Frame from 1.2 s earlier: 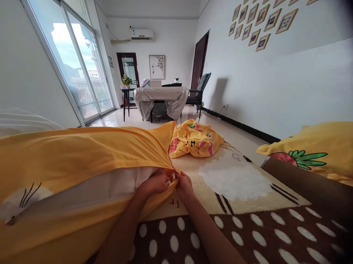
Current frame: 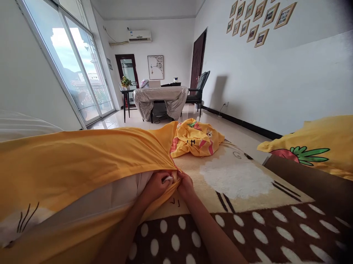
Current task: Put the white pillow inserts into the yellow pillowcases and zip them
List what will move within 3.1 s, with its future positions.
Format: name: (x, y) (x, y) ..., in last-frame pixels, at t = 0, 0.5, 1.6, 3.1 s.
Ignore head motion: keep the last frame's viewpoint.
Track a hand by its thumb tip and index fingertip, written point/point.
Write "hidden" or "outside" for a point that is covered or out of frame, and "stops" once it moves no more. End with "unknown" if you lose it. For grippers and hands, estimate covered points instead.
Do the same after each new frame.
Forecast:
white pillow insert: (94, 202) (92, 201) (94, 192) (93, 180)
left hand: (170, 180)/(174, 182) (171, 180)/(173, 182) (168, 179)/(170, 182) (164, 178)/(170, 174)
right hand: (175, 172)/(175, 169) (175, 172)/(174, 169) (172, 171)/(171, 171) (170, 185)/(169, 184)

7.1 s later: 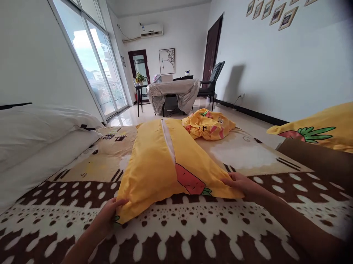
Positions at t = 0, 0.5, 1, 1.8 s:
yellow pillowcase with carrot print: (165, 163) (168, 155) (167, 159) (168, 162)
left hand: (131, 200)/(129, 202) (157, 182)/(155, 177) (133, 185)/(134, 185) unknown
right hand: (219, 182)/(216, 184) (193, 179)/(190, 177) (208, 168)/(203, 169) (218, 178)/(214, 180)

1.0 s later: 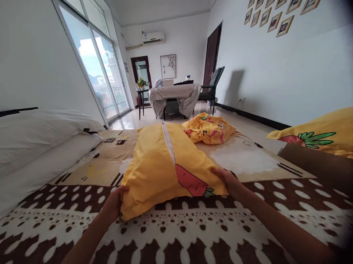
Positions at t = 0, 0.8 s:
right hand: (207, 172)/(203, 173) (217, 182)/(214, 185)

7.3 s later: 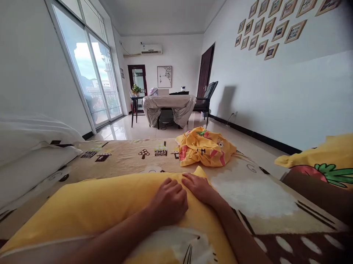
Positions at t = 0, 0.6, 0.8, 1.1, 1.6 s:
yellow pillowcase with carrot print: (119, 216) (134, 207) (130, 210) (125, 213) (126, 211)
white pillow insert: (61, 248) (73, 246) (78, 245) (86, 244) (122, 243)
left hand: (187, 193)/(184, 198) (185, 188)/(184, 195) (177, 176)/(180, 178) (201, 228)/(202, 222) (193, 244)/(201, 226)
right hand: (183, 179)/(181, 176) (199, 176)/(198, 174) (171, 242)/(172, 215) (180, 213)/(177, 211) (203, 212)/(189, 204)

